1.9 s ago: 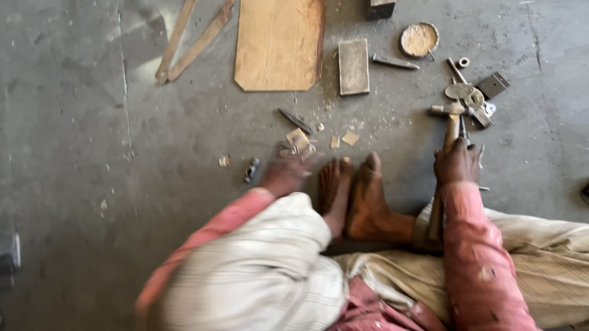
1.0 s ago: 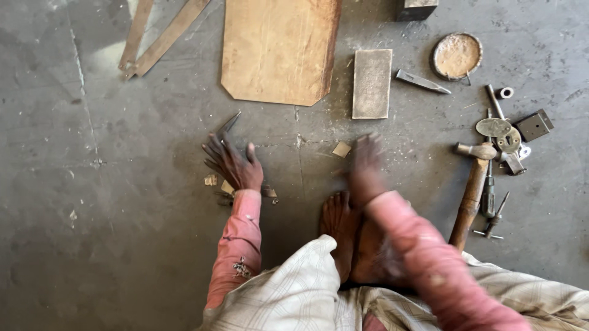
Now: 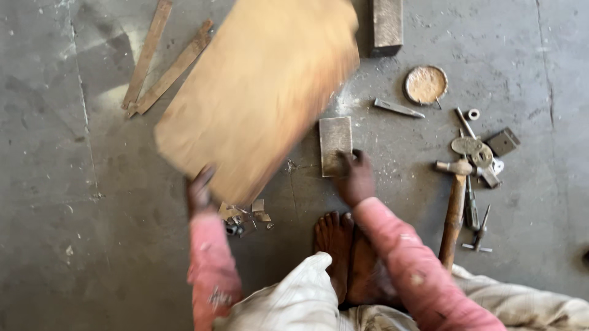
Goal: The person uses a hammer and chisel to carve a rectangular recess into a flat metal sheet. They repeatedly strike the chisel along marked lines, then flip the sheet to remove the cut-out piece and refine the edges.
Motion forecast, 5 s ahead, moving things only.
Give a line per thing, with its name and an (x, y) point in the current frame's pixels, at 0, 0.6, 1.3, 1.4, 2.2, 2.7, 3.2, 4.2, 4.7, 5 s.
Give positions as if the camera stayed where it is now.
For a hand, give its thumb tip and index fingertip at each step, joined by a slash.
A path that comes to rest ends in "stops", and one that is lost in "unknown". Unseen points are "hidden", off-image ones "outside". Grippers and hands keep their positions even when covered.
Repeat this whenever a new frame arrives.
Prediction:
brass sheet with clipped corners: (260, 97) (275, 126) (289, 134) (291, 136) (304, 143) stops
left hand: (215, 170)/(211, 147) (195, 134)/(194, 130) (196, 146)/(193, 142) (193, 151)/(190, 147) (232, 213)/(222, 208) (254, 192)/(243, 183) (327, 193)/(318, 183) (271, 213)/(264, 201) (338, 227)/(333, 218) (313, 218)/(310, 209)
right hand: (342, 158)/(350, 145) (357, 154)/(358, 146) (358, 157)/(357, 154) (364, 155)/(361, 154) (396, 182)/(397, 180) (579, 249)/(587, 251) outside outside (532, 205)/(534, 199) (559, 206)/(571, 205)

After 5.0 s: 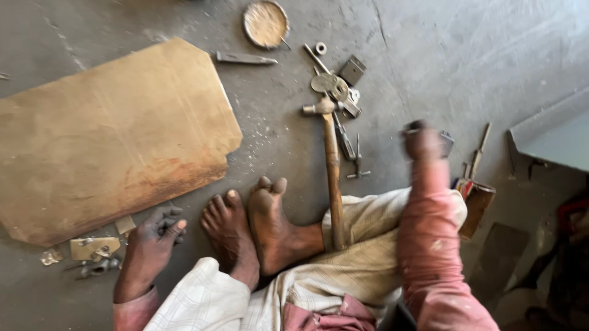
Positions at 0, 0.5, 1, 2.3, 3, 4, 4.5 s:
brass sheet with clipped corners: (106, 143) (106, 143) (106, 143) (97, 147) (78, 134) (124, 140) (105, 119)
small dark metal lock case: (442, 143) (251, 176) outside outside hidden hidden hidden
left hand: (186, 222)/(182, 213) (238, 204)/(235, 187) outside outside (87, 182)/(99, 177) (145, 189)/(146, 187) (156, 198)/(149, 194)
right hand: (403, 133)/(410, 130) (331, 126)/(340, 102) (206, 192)/(201, 198) (200, 194)/(197, 196) (224, 90)/(224, 94) (235, 134)/(236, 133) (235, 136)/(236, 139)

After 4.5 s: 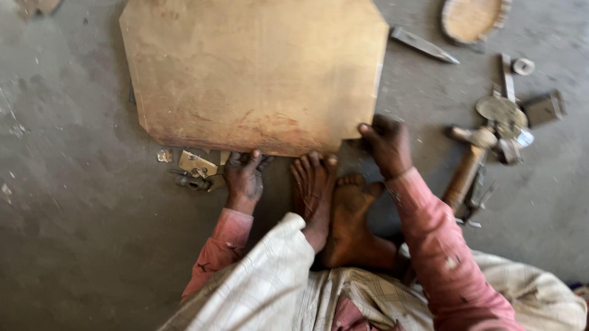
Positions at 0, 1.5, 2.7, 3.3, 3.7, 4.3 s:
brass sheet with clipped corners: (253, 69) (244, 55) (259, 66) (250, 70) (248, 66) (245, 74)
stubby steel chisel: hidden hidden (496, 155) (303, 60) (300, 62) (333, 69)
left hand: (257, 152)/(252, 144) (252, 149)/(244, 135) (322, 163)/(330, 150) (311, 69)/(315, 55) (313, 78)/(307, 60) (336, 87)/(335, 74)
right hand: (360, 127)/(359, 129) (361, 124)/(361, 127) (489, 171)/(491, 160) (344, 98)/(373, 62) (359, 82)/(346, 51) (363, 75)/(351, 58)

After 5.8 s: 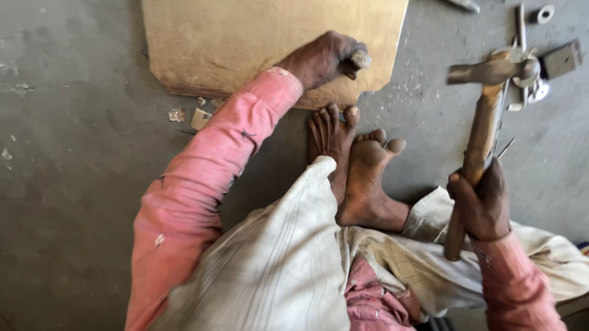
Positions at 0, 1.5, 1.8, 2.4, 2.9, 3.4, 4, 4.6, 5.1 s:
brass sheet with clipped corners: (271, 39) (271, 39) (271, 14) (336, 15) (336, 16) (337, 17) (349, 11) (363, 24) (344, 30)
wooden-handled ball-peen hammer: (479, 147) (467, 91) (416, 47) (500, 27) (489, 32) (502, 69) (461, 176) (488, 188) (488, 188)
stubby steel chisel: (358, 62) (296, 21) (165, 15) (187, 36) (181, 21) outside outside outside outside
left hand: (357, 69)/(356, 66) (305, 31)/(304, 29) (177, 10)/outside (205, 40)/(189, 38) outside outside outside outside unknown
right hand: (457, 177)/(469, 161) (417, 125)/(434, 118) (385, 87)/(399, 62) (451, 65)/(474, 43) (446, 69)/(466, 46) (452, 124)/(470, 114) (437, 147)/(451, 131) (428, 119)/(437, 95) (433, 99)/(437, 95)

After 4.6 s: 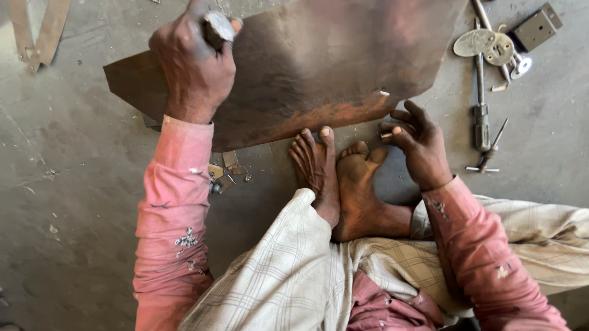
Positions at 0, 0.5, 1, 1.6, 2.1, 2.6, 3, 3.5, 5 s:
brass sheet with clipped corners: (294, 69) (298, 60) (304, 61) (292, 76) stops
wooden-handled ball-peen hammer: (442, 225) (442, 225) (442, 225) (442, 225) (416, 209) (419, 212) (400, 206) (340, 167) outside
stubby steel chisel: (218, 29) (236, 28) (251, 26) (296, 78) (297, 76) (296, 75) (304, 79) (311, 87) (311, 85)
right hand: (395, 129)/(403, 103) (400, 107)/(404, 101) (400, 98)/(408, 98) (405, 102)/(417, 97) (418, 203)/(415, 192) (421, 212)/(428, 208) (430, 204)/(441, 191) (444, 169)/(455, 156) (422, 149)/(428, 143)

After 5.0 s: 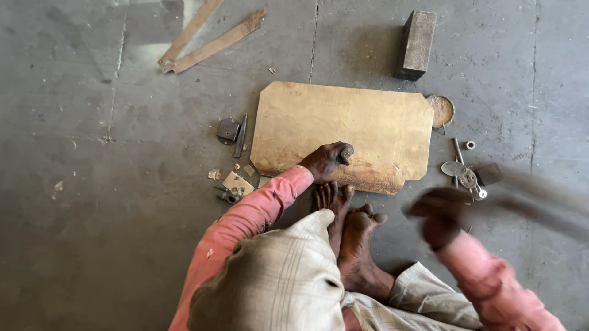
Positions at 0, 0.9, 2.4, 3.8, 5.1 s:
brass sheet with clipped corners: (341, 136) (341, 136) (341, 136) (341, 136) (299, 145)
wooden-handled ball-peen hammer: (515, 200) (385, 179) (432, 168) (512, 179) (377, 145)
stubby steel chisel: (346, 154) (345, 155) (347, 127) (349, 139) (331, 111)
left hand: (344, 165)/(348, 155) (345, 162)/(347, 154) (348, 133)/(352, 119) (346, 143)/(350, 139) (337, 107)/(335, 108)
right hand: (421, 201)/(425, 197) (403, 205)/(411, 201) (419, 200)/(432, 196) (460, 194)/(460, 190) (367, 172)/(375, 163)

